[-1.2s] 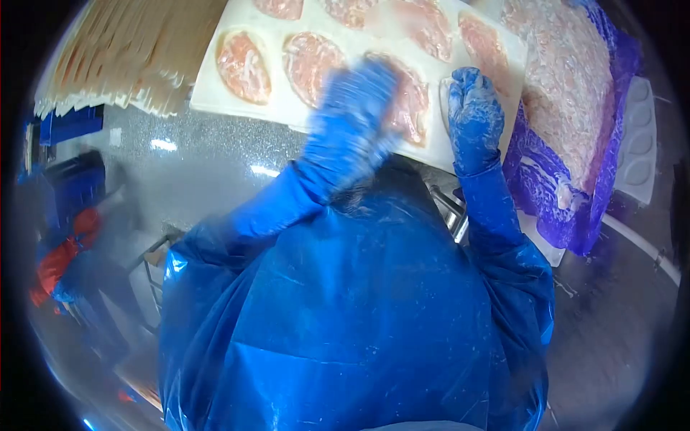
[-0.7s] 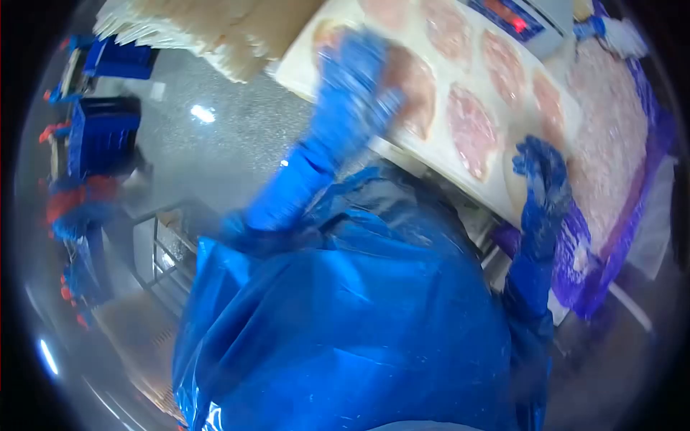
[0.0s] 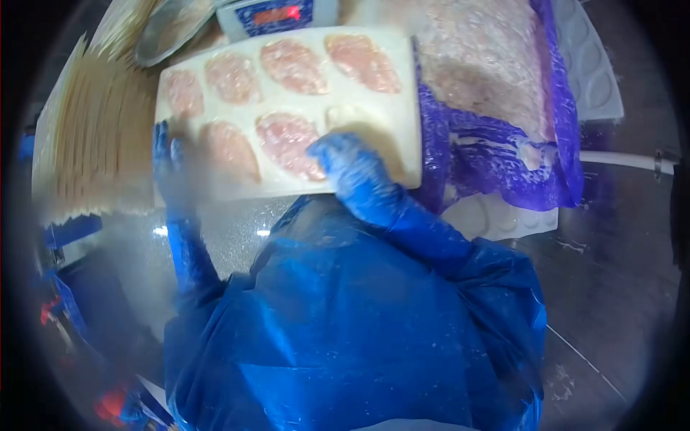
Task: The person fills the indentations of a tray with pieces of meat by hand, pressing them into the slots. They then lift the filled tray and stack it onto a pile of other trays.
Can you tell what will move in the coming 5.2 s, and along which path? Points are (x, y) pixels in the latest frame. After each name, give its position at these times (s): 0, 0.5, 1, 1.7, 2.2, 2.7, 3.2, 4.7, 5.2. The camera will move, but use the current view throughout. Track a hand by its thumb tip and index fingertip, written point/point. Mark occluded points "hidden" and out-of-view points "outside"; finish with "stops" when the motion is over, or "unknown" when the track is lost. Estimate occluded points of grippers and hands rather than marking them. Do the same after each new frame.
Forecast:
left hand: (178, 140)/(165, 122) (350, 166)/(346, 120) (332, 164)/(336, 121) (192, 224)/(186, 203) (167, 168)/(161, 140) (172, 164)/(170, 136) (190, 161)/(167, 128) (167, 228)/(168, 197) (185, 144)/(176, 110)
right hand: (326, 161)/(315, 153) (470, 74)/(467, 65) (485, 55)/(477, 36) (173, 137)/(159, 115) (193, 164)/(181, 141) (200, 168)/(184, 154) (177, 19)/(180, 17) (173, 174)/(160, 144) (261, 191)/(247, 170)

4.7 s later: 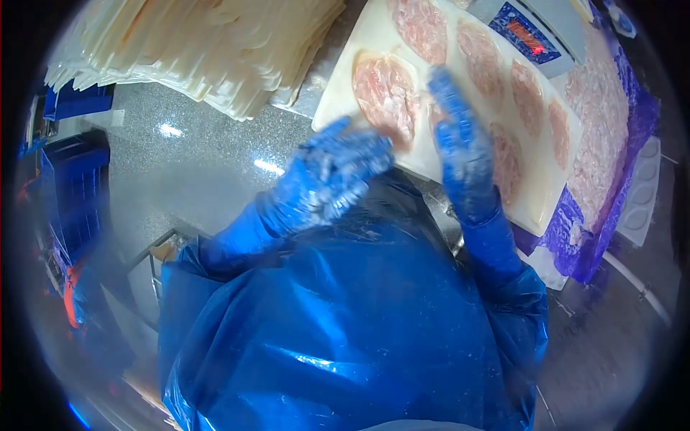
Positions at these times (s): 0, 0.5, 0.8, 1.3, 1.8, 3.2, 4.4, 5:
raw pink chicken fillet: hidden hidden hidden hidden (591, 184) (543, 192) (539, 187) (543, 199)
left hand: (366, 184)/(380, 141) (429, 93)/(438, 47) (447, 138)/(461, 94) (439, 132)/(447, 92) (455, 133)/(456, 96) (524, 221)/(543, 208) (520, 181)/(538, 170) (532, 221)/(557, 187)
right hand: (423, 126)/(431, 80) (489, 201)/(490, 177) (533, 215)/(530, 201) (575, 177)/(583, 170) (592, 173)/(591, 163) (580, 163)/(582, 154) (530, 225)/(536, 205) (526, 230)/(542, 204)

